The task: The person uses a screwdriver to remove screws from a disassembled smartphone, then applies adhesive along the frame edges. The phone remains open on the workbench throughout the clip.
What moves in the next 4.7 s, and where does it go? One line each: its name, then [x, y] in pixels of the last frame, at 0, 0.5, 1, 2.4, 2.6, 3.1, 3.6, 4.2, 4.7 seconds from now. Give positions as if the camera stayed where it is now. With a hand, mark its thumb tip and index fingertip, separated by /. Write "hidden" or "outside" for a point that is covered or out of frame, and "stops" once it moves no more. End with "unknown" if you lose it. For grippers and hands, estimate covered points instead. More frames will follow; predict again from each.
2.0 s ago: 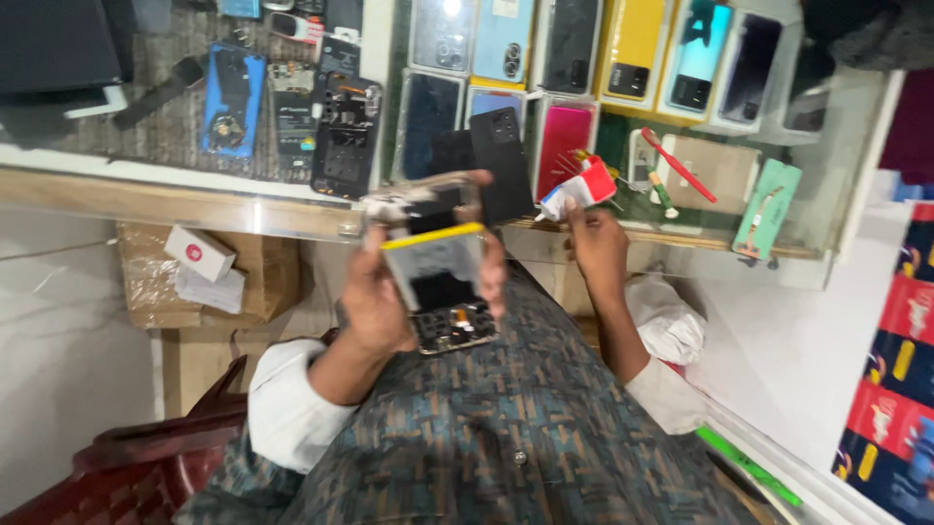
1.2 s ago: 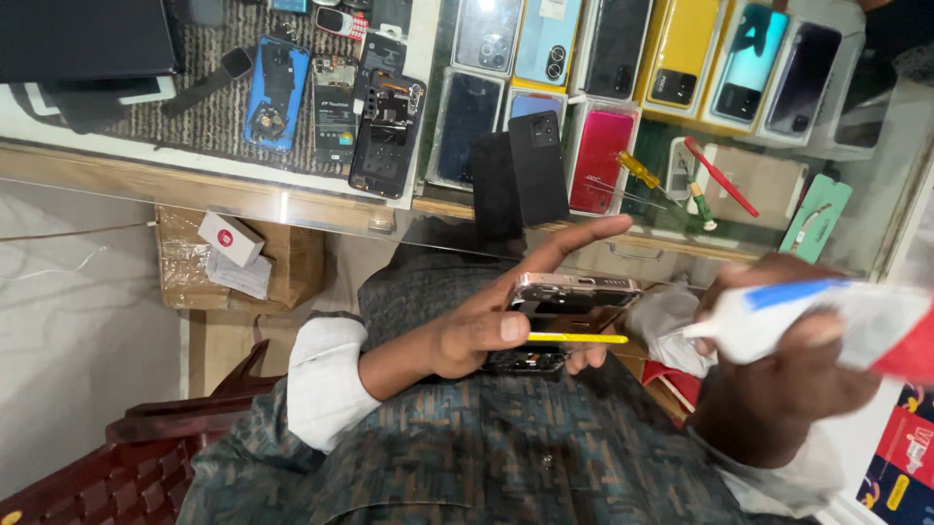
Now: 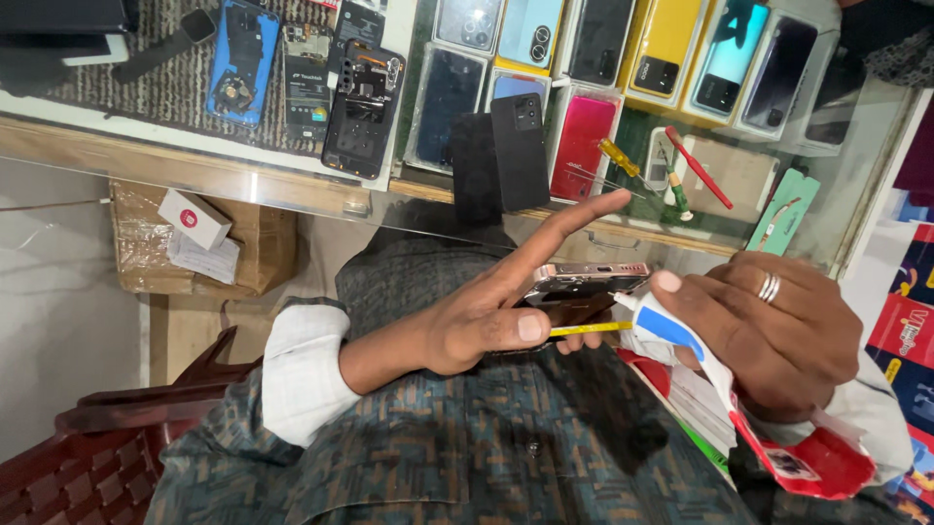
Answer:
disassembled rose-gold smartphone: [581, 300] [584, 302] [585, 303] [542, 312] [542, 311] [543, 314] [539, 312] [531, 261] [517, 247]
red, white and blue adhesive tube: [718, 379] [731, 376] [732, 374] [656, 341] [661, 344] [662, 347] [677, 343] [789, 249] [666, 276]
left hand: [546, 325]/[611, 195] [552, 326]/[613, 195] [554, 329]/[616, 194] [530, 286]/[605, 190] [532, 287]/[611, 191] [534, 290]/[613, 194] [535, 285]/[605, 197] [528, 221]/[575, 207] [522, 207]/[550, 209]
right hand: [642, 338]/[662, 271] [662, 310]/[670, 261] [671, 307]/[677, 266] [589, 299]/[585, 233] [596, 287]/[587, 233] [591, 298]/[586, 235] [616, 288]/[612, 237] [795, 246]/[747, 218] [649, 249]/[614, 216]

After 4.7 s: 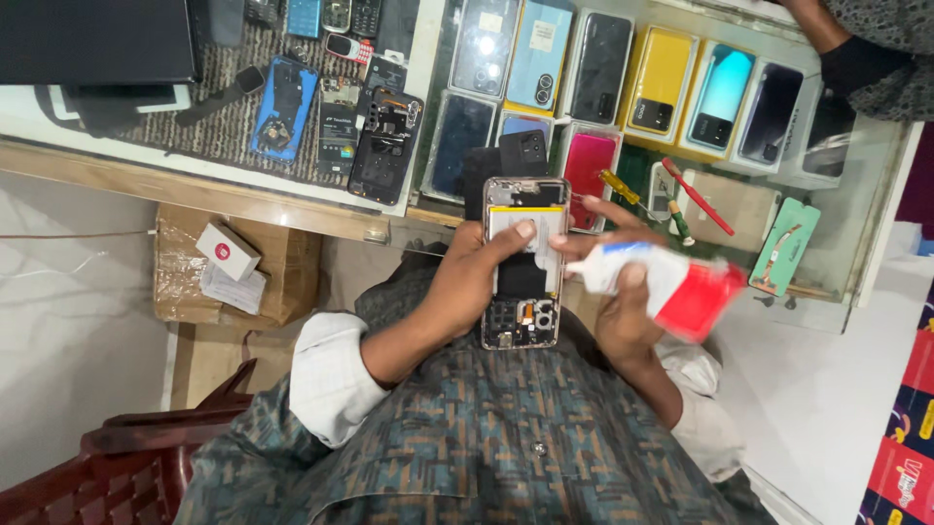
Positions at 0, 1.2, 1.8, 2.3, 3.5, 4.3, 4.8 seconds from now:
disassembled rose-gold smartphone: [522, 264] [540, 247] [562, 299] [565, 300] [563, 298] [420, 219] [459, 222]
red, white and blue adhesive tube: [661, 286] [764, 240] [730, 262] [707, 266] [734, 274] [705, 243] [728, 230]
left hand: [527, 226]/[553, 230] [535, 232]/[550, 204] [569, 284]/[581, 263] [571, 288]/[585, 267] [568, 285]/[582, 267] [407, 198]/[401, 161] [437, 237]/[441, 221]
right hand: [643, 260]/[610, 232] [782, 230]/[723, 206] [690, 230]/[642, 181] [653, 224]/[626, 179] [704, 236]/[670, 184] [700, 219]/[657, 200] [728, 206]/[682, 182]

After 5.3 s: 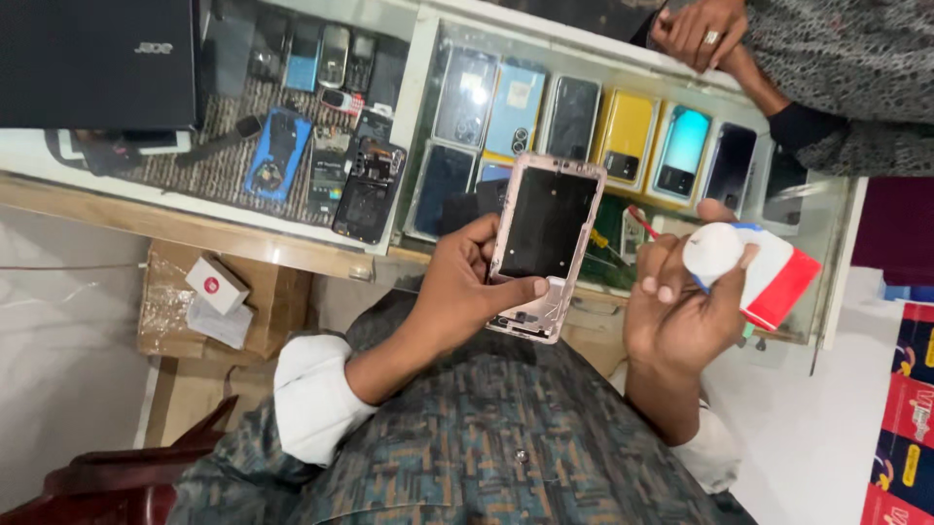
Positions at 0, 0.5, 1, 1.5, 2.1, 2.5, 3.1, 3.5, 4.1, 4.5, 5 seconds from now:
disassembled rose-gold smartphone: [543, 246] [537, 261] [536, 287] [537, 294] [539, 300] [539, 302] [537, 297] stops
red, white and blue adhesive tube: [754, 271] [751, 312] [709, 279] [699, 292] [700, 301] [699, 303] [691, 306] [688, 307] [685, 314] [676, 315] [672, 320]
left hand: [541, 287]/[537, 243] [540, 304]/[534, 247] [540, 328]/[544, 281] [539, 332]/[545, 289] [541, 339]/[546, 295] [539, 339]/[546, 296] [536, 334]/[543, 294] [538, 333]/[543, 293] stops
right hand: [744, 252]/[695, 212] [731, 294]/[694, 233] [674, 250]/[645, 200] [666, 260]/[643, 206] [664, 267]/[649, 208] [669, 270]/[658, 210] [662, 253]/[655, 204] [661, 254]/[653, 211] [660, 264]/[651, 218] [655, 264]/[645, 212] [653, 263]/[641, 215]

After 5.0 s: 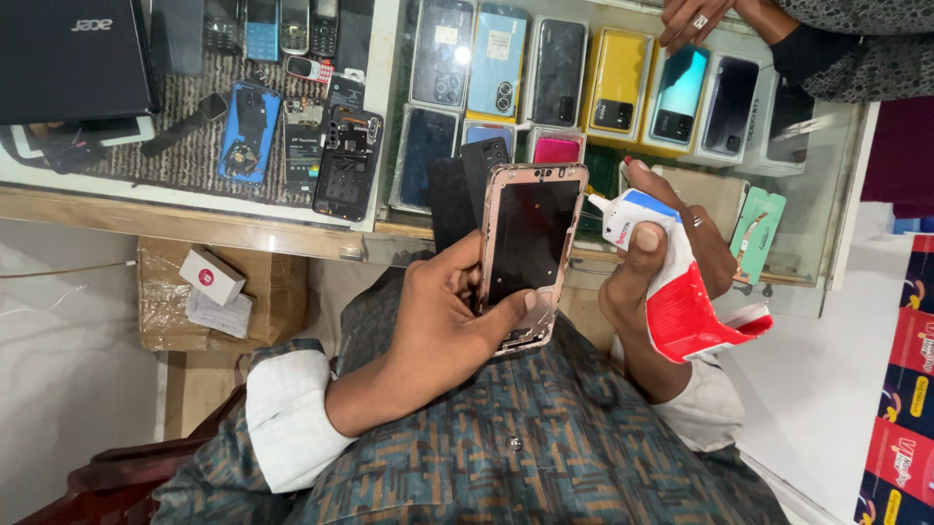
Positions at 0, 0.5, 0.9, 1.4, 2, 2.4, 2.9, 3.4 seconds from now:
disassembled rose-gold smartphone: [527, 257] [527, 256] [524, 256] [522, 257] [515, 250] [513, 245] [513, 236] [510, 231]
red, white and blue adhesive tube: [676, 276] [672, 284] [664, 293] [656, 307] [645, 314] [643, 314] [642, 318] [644, 325]
left hand: [533, 294]/[533, 261] [533, 293]/[532, 259] [527, 296]/[532, 256] [525, 296]/[530, 258] [525, 286]/[520, 256] [525, 278]/[519, 252] [523, 273]/[515, 253] [523, 270]/[514, 248]
right hand: [652, 216]/[637, 164] [647, 228]/[634, 177] [640, 240]/[631, 188] [633, 253]/[625, 198] [625, 258]/[614, 211] [623, 262]/[611, 214] [619, 268]/[610, 218] [620, 273]/[608, 222]

